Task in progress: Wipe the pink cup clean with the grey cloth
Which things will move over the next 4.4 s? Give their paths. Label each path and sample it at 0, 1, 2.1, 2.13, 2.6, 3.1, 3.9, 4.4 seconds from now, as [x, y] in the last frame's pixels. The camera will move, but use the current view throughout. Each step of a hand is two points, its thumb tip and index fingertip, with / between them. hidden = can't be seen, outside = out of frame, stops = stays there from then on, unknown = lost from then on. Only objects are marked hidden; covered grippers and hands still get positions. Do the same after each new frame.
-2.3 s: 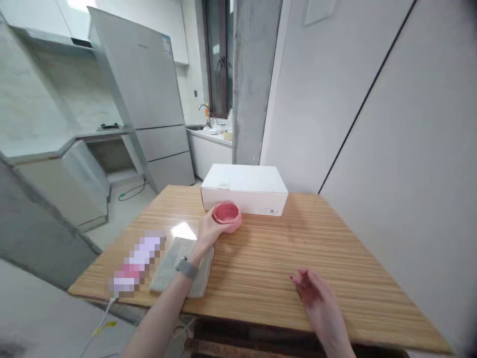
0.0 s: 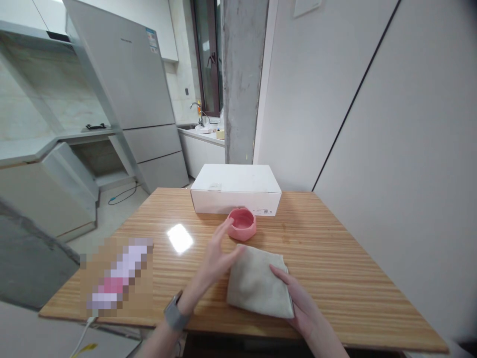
pink cup: [242, 225] [236, 221] [241, 243] [241, 243] [237, 247] [240, 240] stops
grey cloth: [259, 281] [264, 217] [250, 232] [250, 233] [247, 237] [251, 236] [252, 236] [249, 239]
left hand: [243, 248]/[236, 222] [240, 231]/[232, 206] [236, 223]/[241, 223] [237, 223]/[242, 221] [238, 223]/[232, 233] [237, 223]/[246, 224] [233, 220]/[247, 228] [238, 225]/[243, 235]
right hand: [266, 267]/[259, 267] [256, 215]/[256, 209] [242, 246]/[231, 233] [243, 246]/[233, 232] [238, 254]/[229, 237] [239, 253]/[232, 236] [239, 254]/[232, 238] [238, 254]/[230, 244]

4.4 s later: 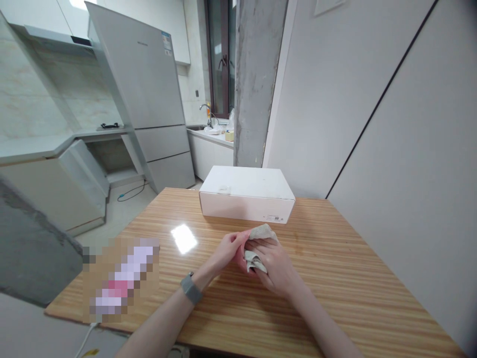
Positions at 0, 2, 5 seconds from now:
left hand: [249, 232]/[253, 243] [247, 230]/[258, 234] [248, 231]/[256, 242]

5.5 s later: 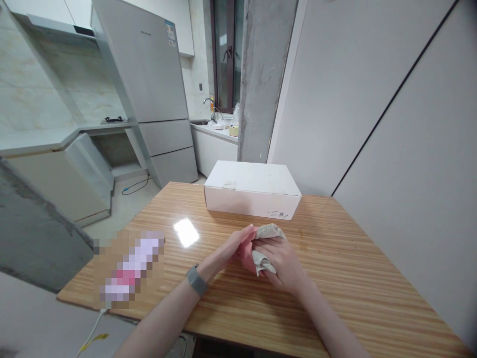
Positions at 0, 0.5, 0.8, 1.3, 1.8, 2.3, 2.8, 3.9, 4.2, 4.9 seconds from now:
pink cup: [253, 250] [259, 243] [254, 249] [254, 251] [261, 241] [255, 245] [251, 251] [256, 245] [257, 244] [259, 241]
grey cloth: [266, 247] [272, 239] [266, 245] [267, 246] [275, 239] [268, 242] [264, 247] [272, 240] [269, 242] [273, 239]
right hand: [258, 264]/[248, 256] [261, 252]/[253, 246] [256, 263]/[248, 255] [258, 264]/[249, 250] [263, 254]/[255, 244] [259, 259]/[249, 249] [255, 267]/[244, 248] [260, 259]/[251, 242] [258, 257]/[250, 243] [262, 252]/[254, 243]

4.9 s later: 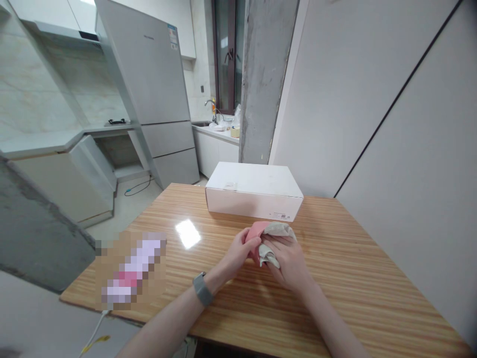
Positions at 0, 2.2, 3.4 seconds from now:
right hand: [263, 255]/[255, 245] [260, 266]/[249, 255] [261, 262]/[252, 248]

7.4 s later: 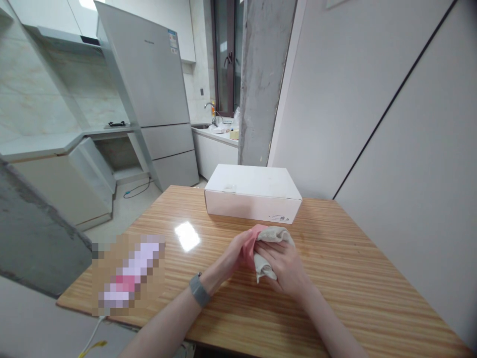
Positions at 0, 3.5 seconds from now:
grey cloth: [270, 249] [280, 235]
left hand: [254, 232]/[266, 235] [245, 224]/[259, 234]
right hand: [260, 266]/[251, 249] [281, 232]/[271, 227]

